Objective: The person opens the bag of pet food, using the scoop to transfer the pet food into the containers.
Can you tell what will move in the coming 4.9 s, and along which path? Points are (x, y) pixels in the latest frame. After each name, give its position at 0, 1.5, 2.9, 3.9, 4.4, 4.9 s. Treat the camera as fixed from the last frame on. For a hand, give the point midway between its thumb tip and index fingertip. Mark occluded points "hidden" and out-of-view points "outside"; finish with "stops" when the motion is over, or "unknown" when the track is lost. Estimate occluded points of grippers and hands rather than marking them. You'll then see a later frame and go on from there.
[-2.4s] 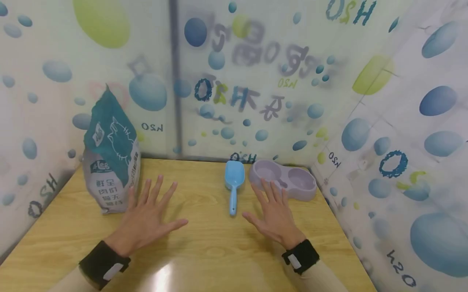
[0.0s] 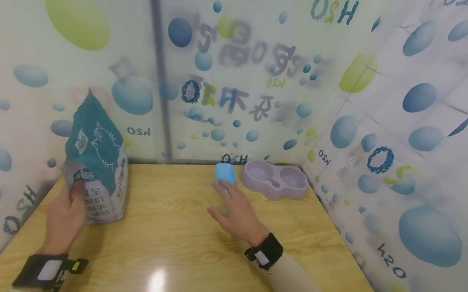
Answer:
teal and white pet food bag: (97, 165) (127, 170) (161, 177) (181, 187) (186, 191) (190, 194)
left hand: (76, 184) (110, 203) (156, 199) (171, 201) (176, 205) (180, 209)
right hand: (208, 195) (180, 198) (172, 193) (189, 200) (195, 208) (201, 214)

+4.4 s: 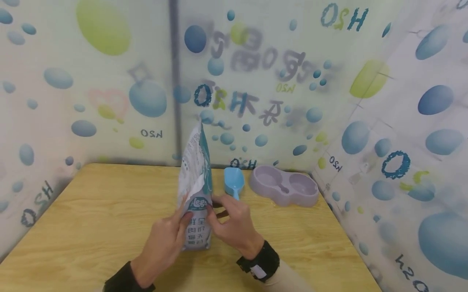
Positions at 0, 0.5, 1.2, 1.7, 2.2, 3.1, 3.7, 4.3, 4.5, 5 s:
left hand: (185, 203) (188, 208) (189, 209) (181, 195) (188, 166) (198, 147) (200, 144) (203, 148) stops
right hand: (204, 206) (209, 213) (211, 212) (217, 197) (213, 163) (203, 151) (201, 145) stops

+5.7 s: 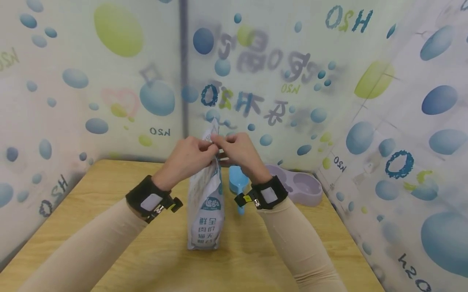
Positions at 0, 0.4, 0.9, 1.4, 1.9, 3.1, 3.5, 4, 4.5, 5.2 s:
left hand: (206, 155) (208, 157) (214, 155) (216, 152) (210, 156) (211, 152) (210, 149) (210, 153) stops
right hand: (207, 142) (207, 145) (207, 146) (212, 147) (212, 151) (210, 153) (208, 150) (210, 150) stops

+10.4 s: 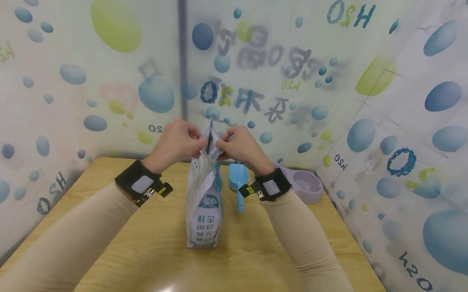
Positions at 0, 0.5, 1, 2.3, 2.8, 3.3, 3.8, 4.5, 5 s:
teal and white pet food bag: (204, 187) (206, 186) (205, 186) (197, 187) (153, 168) (152, 177) (163, 184) stops
left hand: (198, 144) (181, 143) (179, 144) (170, 142) (152, 134) (182, 162) (197, 183) (199, 190) (188, 187)
right hand: (215, 146) (228, 145) (231, 146) (214, 155) (183, 177) (199, 199) (212, 207) (212, 209) (212, 212)

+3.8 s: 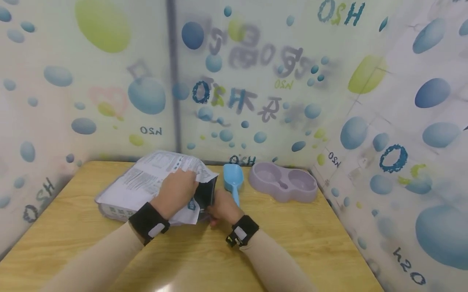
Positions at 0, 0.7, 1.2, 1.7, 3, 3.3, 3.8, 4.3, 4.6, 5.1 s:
blue plastic scoop: (233, 182) (233, 182) (233, 182) (233, 182) (233, 182) (232, 181) (235, 185) (236, 185) (239, 190) (223, 199)
left hand: (190, 185) (192, 192) (181, 190) (174, 188) (182, 196) (180, 195) (180, 195) (181, 191) stops
right hand: (206, 209) (206, 211) (207, 215) (206, 214) (233, 194) (235, 195) (241, 193) (244, 189) (250, 193) (232, 198)

